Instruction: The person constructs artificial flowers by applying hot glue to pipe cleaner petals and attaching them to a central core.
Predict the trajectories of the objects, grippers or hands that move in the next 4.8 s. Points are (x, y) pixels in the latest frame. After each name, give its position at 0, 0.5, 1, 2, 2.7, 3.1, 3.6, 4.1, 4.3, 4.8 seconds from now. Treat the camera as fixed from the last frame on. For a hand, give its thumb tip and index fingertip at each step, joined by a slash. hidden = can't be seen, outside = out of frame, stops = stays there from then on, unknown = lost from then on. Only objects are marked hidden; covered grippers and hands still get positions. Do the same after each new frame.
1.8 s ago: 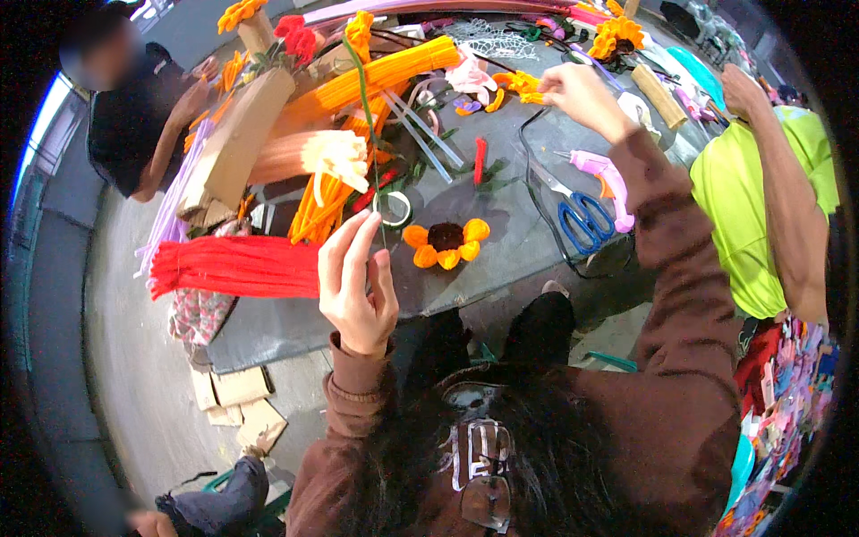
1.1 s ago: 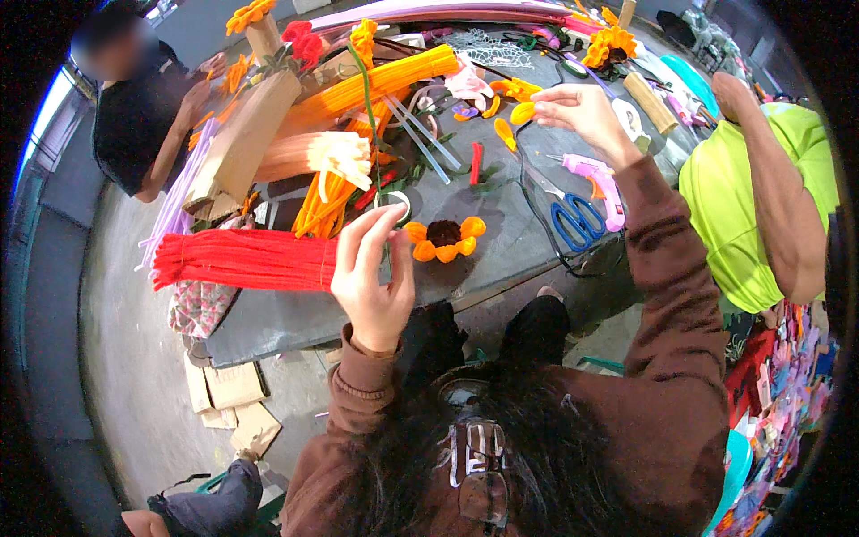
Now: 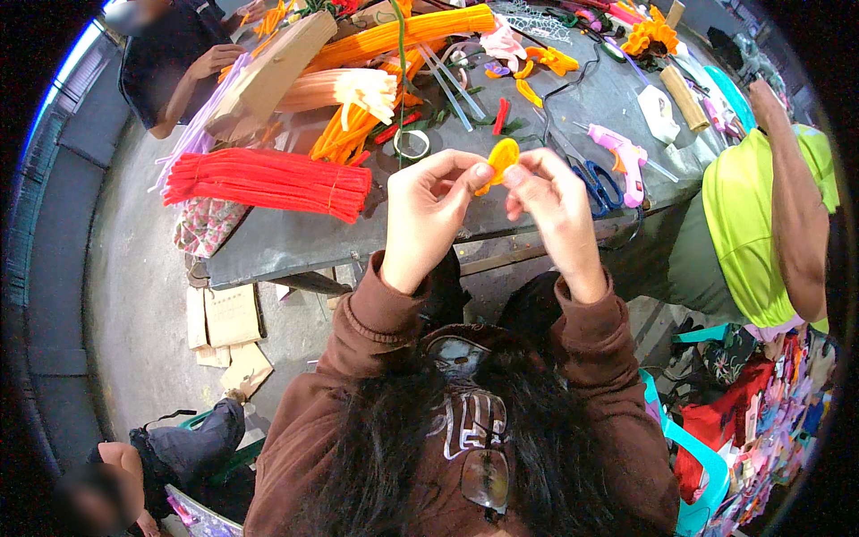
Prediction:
orange pipe cleaner petal: (502, 158) (530, 171) (530, 189) (519, 204) (515, 215) (526, 203) (524, 219) (510, 201) (497, 185) (459, 143)
pink hot glue gun: (621, 153) (621, 153) (621, 153) (621, 153) (621, 153) (621, 153) (621, 153) (621, 153) (624, 149) (630, 137)
left hand: (489, 171)/(491, 170) (502, 193)/(497, 203) (505, 201)/(499, 217) (498, 207)/(493, 217) (501, 215)/(490, 224) (502, 212)/(488, 226) (508, 223)/(502, 232) (517, 208)/(516, 175) (497, 179)/(484, 165) (449, 137)/(439, 119)
right hand: (502, 176)/(501, 177) (520, 164)/(521, 181) (519, 184)/(527, 208) (506, 194)/(514, 213) (517, 201)/(528, 228) (550, 182)/(546, 226) (525, 211)/(531, 227) (598, 142)/(613, 172) (605, 148)/(637, 168) (623, 149)/(644, 156)

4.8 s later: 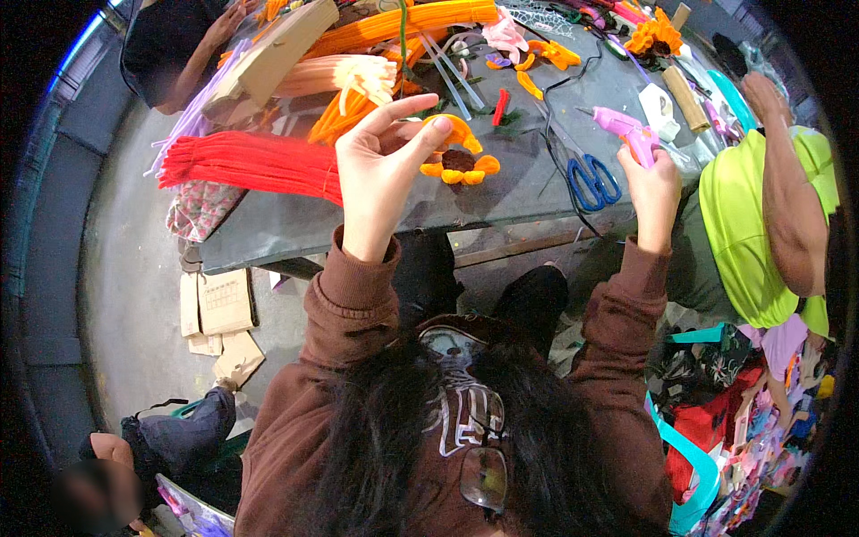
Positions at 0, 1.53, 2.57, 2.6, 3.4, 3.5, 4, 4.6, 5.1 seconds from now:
orange pipe cleaner petal: (456, 130) (461, 134) (449, 131) (453, 131) (495, 161) (493, 163) (509, 133) (489, 133) (481, 142)
pink hot glue gun: (628, 132) (560, 137) (626, 129) (628, 131) (613, 149) stops
partial orange sunflower with brown core: (458, 162) (458, 162) (458, 162) (458, 162) (458, 162) (458, 162) (459, 164) (475, 169) (479, 169)
left hand: (446, 123)/(437, 106) (453, 114)/(442, 114) (435, 114)/(430, 112) (440, 114)/(435, 112) (494, 142)/(497, 127) (494, 140)/(497, 128) (436, 148)/(422, 139) (452, 138)/(449, 129) (460, 136)/(454, 131)
right hand: (621, 144)/(642, 152) (568, 164)/(582, 148) (603, 136)/(621, 157) (605, 136)/(625, 156) (514, 152)/(507, 130) (508, 151)/(502, 129) (520, 131)/(512, 115) (497, 131)/(493, 123) (487, 139)/(483, 133)

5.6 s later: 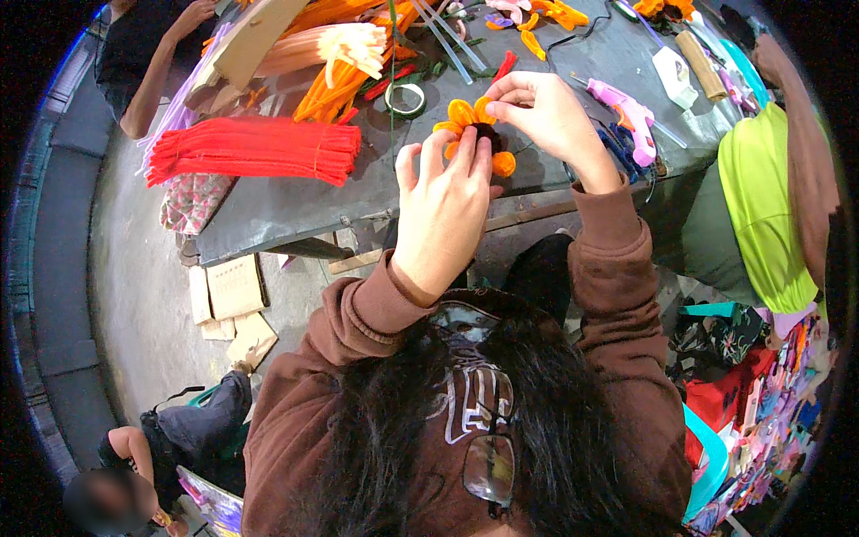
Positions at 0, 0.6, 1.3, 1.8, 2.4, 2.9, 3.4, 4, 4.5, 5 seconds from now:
orange pipe cleaner petal: (485, 110) (482, 113) (482, 116) (486, 120) (485, 120) (479, 120) (481, 120) (477, 127) stops
left hand: (486, 183)/(486, 141) (481, 172)/(488, 141) (448, 123)/(423, 92) (459, 113)/(454, 105) (459, 113)/(450, 110) (473, 144)/(461, 112) (469, 137)/(448, 95) (481, 193)/(477, 151) (470, 191)/(480, 148) (473, 187)/(478, 147)
right hand: (490, 107)/(489, 100) (486, 110)/(486, 102) (489, 112)/(488, 105) (482, 130)/(485, 108) (496, 108)/(496, 95) (482, 112)/(482, 107) (485, 109)/(486, 106) (482, 117)/(484, 115) stops

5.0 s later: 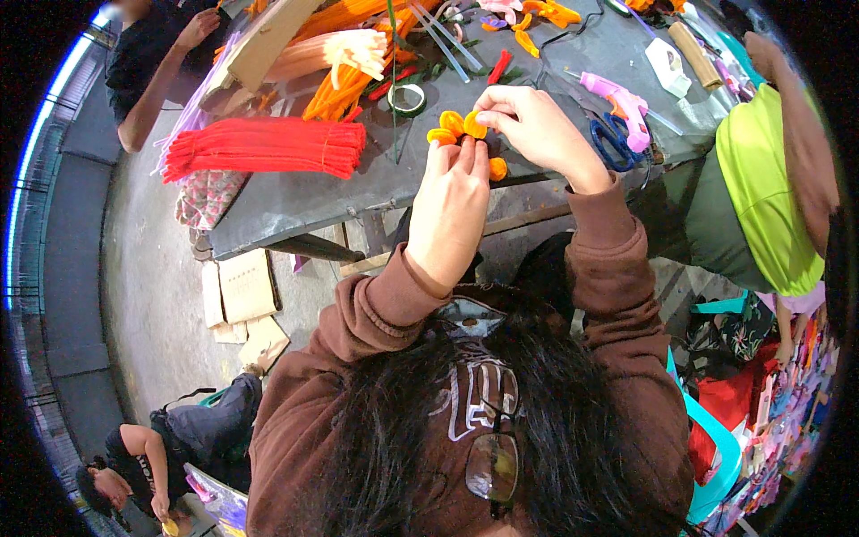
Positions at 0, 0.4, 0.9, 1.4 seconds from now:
left hand: (473, 179)/(477, 141) (478, 183)/(482, 146) (413, 134)/(406, 103) (456, 112)/(455, 98)
right hand: (479, 116)/(480, 111) (472, 109)/(475, 106) (504, 99)/(500, 92) (469, 176)/(503, 114)

